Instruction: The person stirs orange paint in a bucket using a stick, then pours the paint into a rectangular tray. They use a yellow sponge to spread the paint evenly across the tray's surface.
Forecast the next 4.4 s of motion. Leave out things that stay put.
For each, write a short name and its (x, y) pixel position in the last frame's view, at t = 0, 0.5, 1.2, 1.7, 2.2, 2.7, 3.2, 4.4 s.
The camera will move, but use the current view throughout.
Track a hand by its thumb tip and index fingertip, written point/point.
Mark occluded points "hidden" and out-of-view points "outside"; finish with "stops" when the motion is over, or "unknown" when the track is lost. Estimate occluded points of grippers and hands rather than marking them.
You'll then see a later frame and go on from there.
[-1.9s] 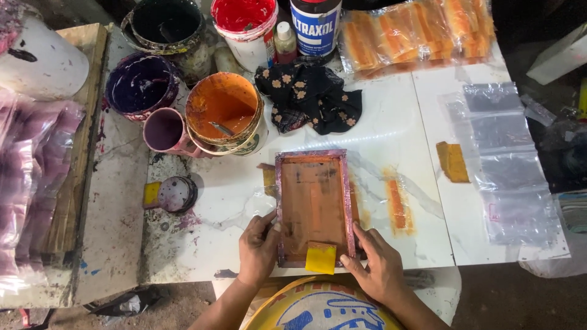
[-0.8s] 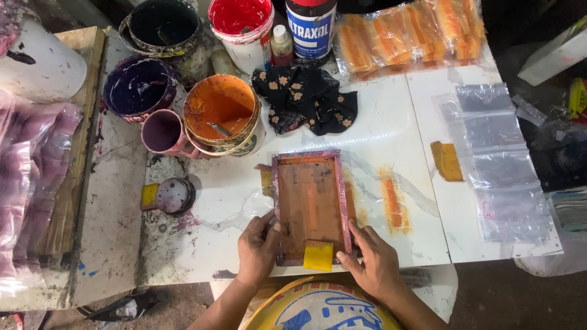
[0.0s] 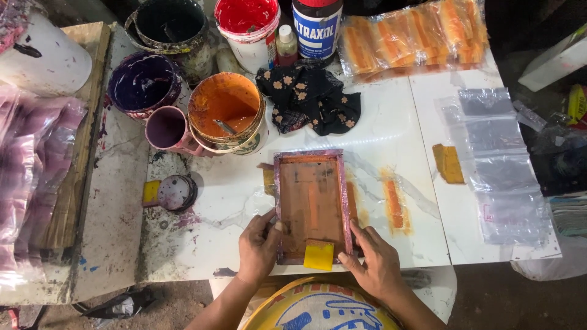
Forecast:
yellow sponge squeegee: (319, 256) (319, 256) (319, 256) (319, 256) (315, 256) (322, 236) (307, 240) (320, 174)
left hand: (277, 226)/(275, 210) (278, 226)/(276, 209) (281, 226)/(279, 208) (281, 226)/(276, 208) (275, 234)/(265, 215) (289, 241)/(283, 225) (302, 269)/(284, 222) (302, 264)/(287, 221)
right hand: (342, 255)/(352, 220) (342, 252)/(353, 219) (342, 249)/(353, 218) (344, 246)/(353, 218) (317, 274)/(324, 247) (328, 241)/(327, 231) (318, 240)/(311, 234) (327, 179)/(332, 179)

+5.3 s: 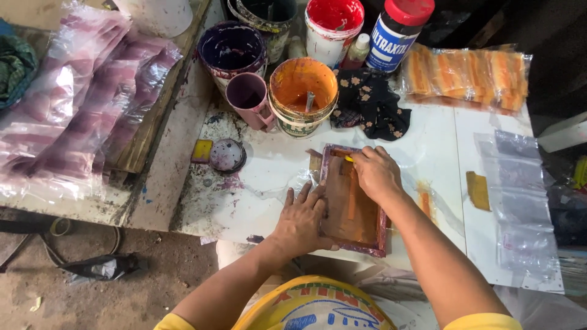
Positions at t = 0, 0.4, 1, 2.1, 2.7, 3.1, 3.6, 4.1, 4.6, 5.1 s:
yellow sponge squeegee: (350, 159) (344, 217) (359, 168) (348, 216) (361, 176) (357, 169) (348, 156) (332, 207) (363, 189) (357, 172)
left hand: (339, 248)/(325, 203) (334, 246)/(325, 200) (337, 247)/(325, 200) (335, 249)/(325, 196) (337, 247)/(326, 195) (339, 249)/(326, 196) (336, 248)/(324, 197) (333, 247)/(325, 188) stops
right hand: (355, 163)/(354, 161) (351, 219)/(346, 222) (359, 173)/(364, 172) (356, 223)/(354, 224) (363, 182)/(366, 181) (359, 176)/(362, 174) (351, 160)/(351, 157) (338, 208)/(340, 212) (362, 197)/(366, 196) (357, 178)/(359, 176)

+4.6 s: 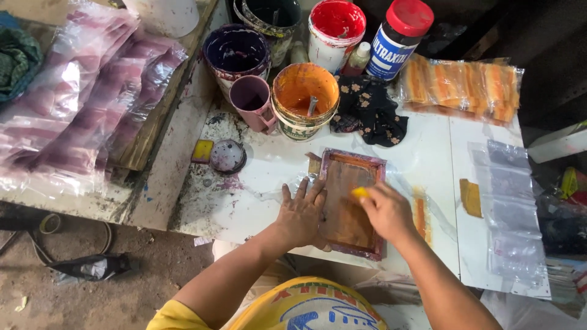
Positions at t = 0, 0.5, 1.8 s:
yellow sponge squeegee: (360, 192) (355, 175) (361, 171)
right hand: (359, 200)/(363, 199) (355, 182)/(357, 179) (365, 174)/(368, 175)

